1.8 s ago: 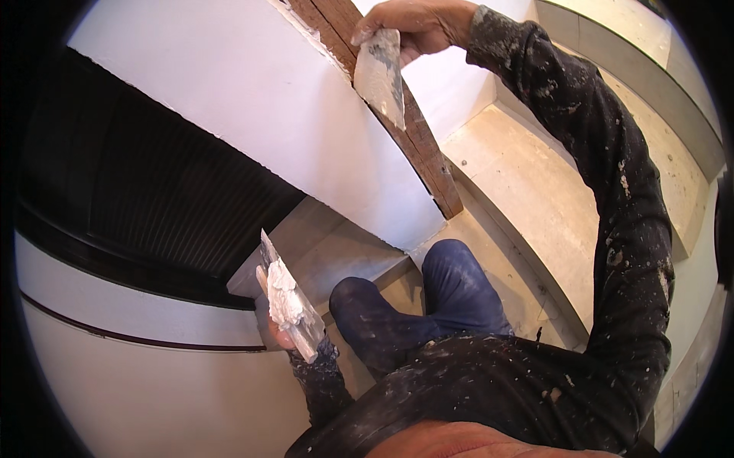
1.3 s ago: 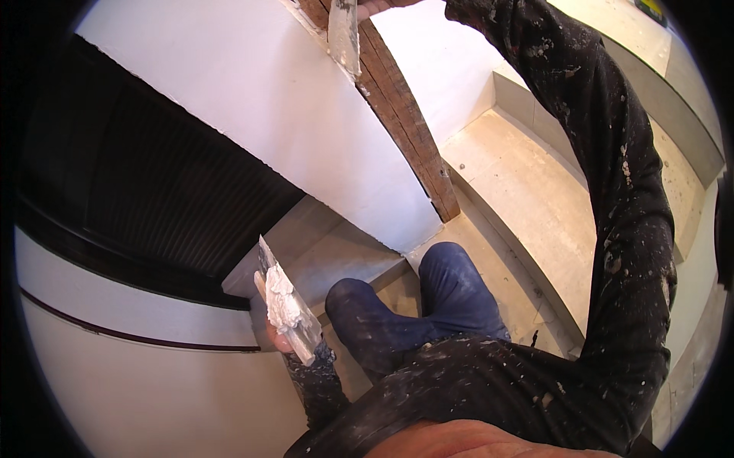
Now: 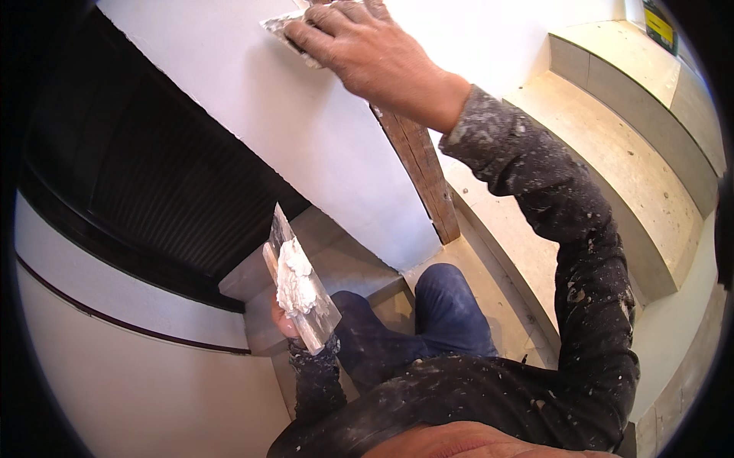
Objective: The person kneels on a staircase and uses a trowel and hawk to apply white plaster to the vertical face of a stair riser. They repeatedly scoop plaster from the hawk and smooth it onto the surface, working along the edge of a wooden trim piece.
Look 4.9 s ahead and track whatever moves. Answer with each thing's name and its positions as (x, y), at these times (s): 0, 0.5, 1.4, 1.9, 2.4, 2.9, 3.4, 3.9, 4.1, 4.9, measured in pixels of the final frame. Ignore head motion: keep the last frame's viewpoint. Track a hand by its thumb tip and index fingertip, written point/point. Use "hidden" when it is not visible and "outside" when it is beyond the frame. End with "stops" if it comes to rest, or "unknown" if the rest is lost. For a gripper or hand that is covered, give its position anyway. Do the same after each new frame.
wide metal plastering blade (hawk): (300, 282) (320, 276) (322, 283) (317, 291) (315, 290) (357, 275) (363, 277) (322, 284) stops
small metal plaster scraper: (300, 32) (384, 223) (422, 185) (391, 119) (421, 150) (406, 245) (398, 267) (435, 186) (425, 150) (446, 171)
left hand: (270, 295)/(284, 275) (284, 280)/(305, 263) (295, 288)/(314, 273) (293, 293)/(309, 273) (289, 294)/(306, 278) (333, 268)/(351, 250) (340, 270)/(359, 253) (300, 286)/(314, 267) (295, 288)/(309, 271) (301, 291)/(313, 274)
right hand: (329, 43)/(311, 27) (420, 220)/(390, 224) (434, 201)/(417, 188) (390, 148)/(399, 121) (427, 148)/(417, 136) (437, 253)/(413, 261) (423, 280)/(404, 285) (440, 196)/(429, 183) (429, 167)/(430, 148) (459, 168)/(448, 159)

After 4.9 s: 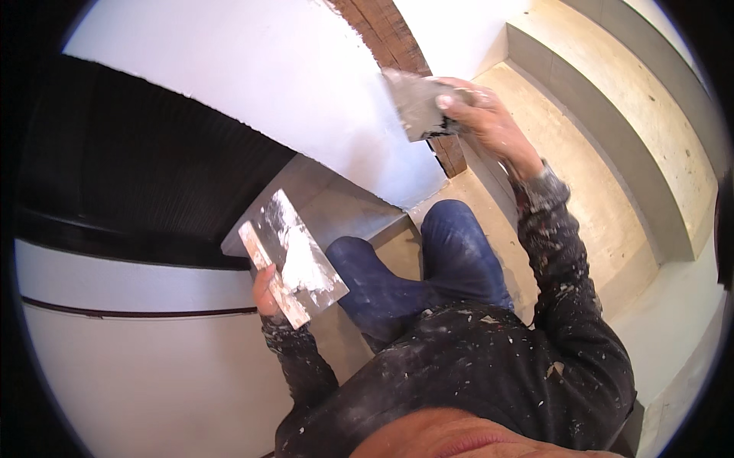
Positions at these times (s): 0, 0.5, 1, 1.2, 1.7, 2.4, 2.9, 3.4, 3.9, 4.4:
wide metal plastering blade (hawk): (292, 259) (311, 249) (318, 247) (290, 247) (282, 254) (285, 256) (284, 256) (284, 256) (286, 255) (293, 253)
small metal plaster scraper: (422, 105) (358, 229) (360, 247) (387, 264) (396, 81) (413, 94) (443, 96) (428, 68) (403, 24) (299, 36)
left hand: (269, 267)/(280, 242) (286, 250)/(304, 222) (291, 247)/(307, 221) (262, 255)/(283, 231) (259, 261)/(270, 236) (263, 265)/(269, 238) unknown
right hand: (439, 102)/(425, 90) (397, 238)/(364, 248) (401, 266)/(364, 273) (420, 244)/(396, 256) (401, 99)/(402, 75) (424, 109)/(408, 85) (450, 88)/(440, 86) (411, 31)/(412, 41) outside outside

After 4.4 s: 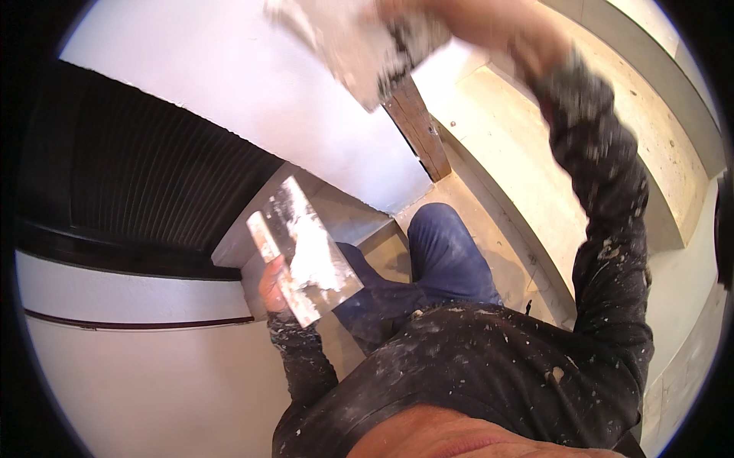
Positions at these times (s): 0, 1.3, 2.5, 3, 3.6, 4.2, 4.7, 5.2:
wide metal plastering blade (hawk): (304, 252) (260, 272) (270, 260) (291, 245) (306, 228) (288, 231) (286, 236) (288, 241)
small metal plaster scraper: (358, 41) (394, 88) outside (386, 173) (358, 169) (384, 96) (323, 3) (408, 44)
left hand: (278, 258)/(296, 235) (239, 285)/(242, 267) (248, 277)/(261, 250) (270, 256)/(288, 228) (276, 232)/(295, 204) (263, 239)/(276, 211) (259, 246)/(274, 220) (262, 248)/(280, 225)
right hand: (377, 3)/(369, 10) (374, 54)/(387, 60) outside (409, 194)/(367, 187) (400, 159)/(365, 176) (400, 107)/(373, 89) (324, 43)/(329, 12) (422, 39)/(409, 38)

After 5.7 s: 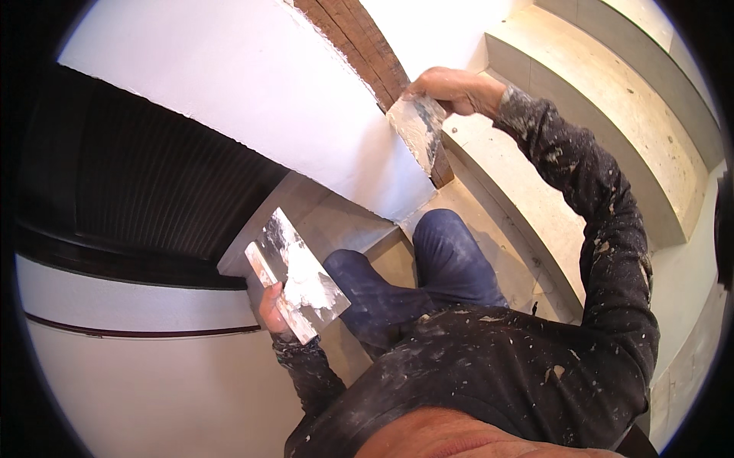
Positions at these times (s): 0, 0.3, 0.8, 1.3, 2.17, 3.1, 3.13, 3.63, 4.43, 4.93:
wide metal plastering blade (hawk): (296, 276) (296, 277) (297, 276) (299, 273) (299, 276) (299, 279) (299, 278) (301, 274) (324, 266) (328, 268)
small metal plaster scraper: (416, 128) (397, 94) (359, 32) outside (365, 94) (409, 118) (405, 111) (345, 26) (348, 224) (352, 240)
left hand: (275, 286)/(285, 263) (275, 286)/(287, 262) (274, 285)/(288, 261) (276, 284)/(289, 259) (276, 285)/(286, 262) (277, 289)/(288, 265) (276, 289)/(288, 264) (278, 284)/(291, 261) (302, 273)/(311, 238) (307, 273)/(314, 237)
right hand: (408, 91)/(412, 104) (373, 56)/(386, 63) outside/(337, 4) outside (371, 123)/(372, 97) (399, 84)/(403, 93) (391, 76)/(396, 87) outside (391, 229)/(364, 248) (392, 259)/(366, 267)

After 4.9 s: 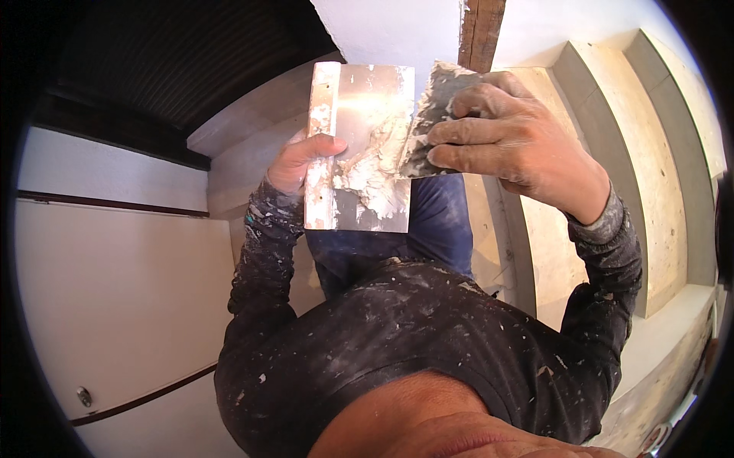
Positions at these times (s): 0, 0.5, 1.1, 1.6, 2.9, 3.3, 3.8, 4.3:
wide metal plastering blade (hawk): (359, 148) (286, 143) (269, 153) (266, 154) (265, 155) (267, 154) (292, 148) (255, 131)
small metal plaster scraper: (442, 118) (490, 72) (473, 15) (505, 81) outside outside outside (478, 29)
left hand: (337, 138)/(356, 108) (254, 147)/(283, 125) (239, 156)/(269, 134) (237, 159)/(265, 137) (235, 161)/(262, 137) (239, 162)/(263, 136) (253, 152)/(284, 131) (216, 142)/(246, 112)
right hand: (473, 165)/(443, 156) (495, 97)/(489, 77) (458, 40)/(472, 27) (518, 53)/(511, 61) outside unknown

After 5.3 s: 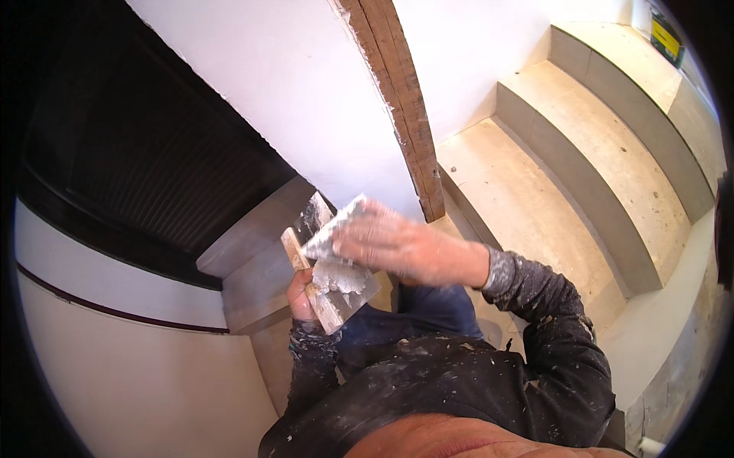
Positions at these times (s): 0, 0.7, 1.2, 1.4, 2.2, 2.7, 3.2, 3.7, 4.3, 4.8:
wide metal plastering blade (hawk): (330, 270) (319, 276) (327, 273) (353, 270) (336, 275) (337, 274) (336, 275) (335, 277) (335, 279) (330, 276)
small metal plaster scraper: (337, 229) (416, 144) (420, 109) (376, 210) (344, 229) (346, 228) (348, 229) (347, 231) (346, 234) hidden
left hand: (302, 271)/(319, 255) (288, 276)/(307, 257) (292, 277)/(315, 254) (315, 274)/(340, 249) (313, 287)/(324, 258) (311, 287)/(321, 260) (313, 287)/(323, 261) (315, 289)/(322, 262) (308, 291)/(324, 263) (297, 270)/(309, 248)
right hand: (387, 249)/(346, 238) (432, 167)/(417, 144) (450, 111)/(440, 90) (398, 197)/(385, 185) outside outside (375, 27)/outside (387, 68)/(411, 37) (408, 136)/(432, 103) (330, 241)/(342, 229)

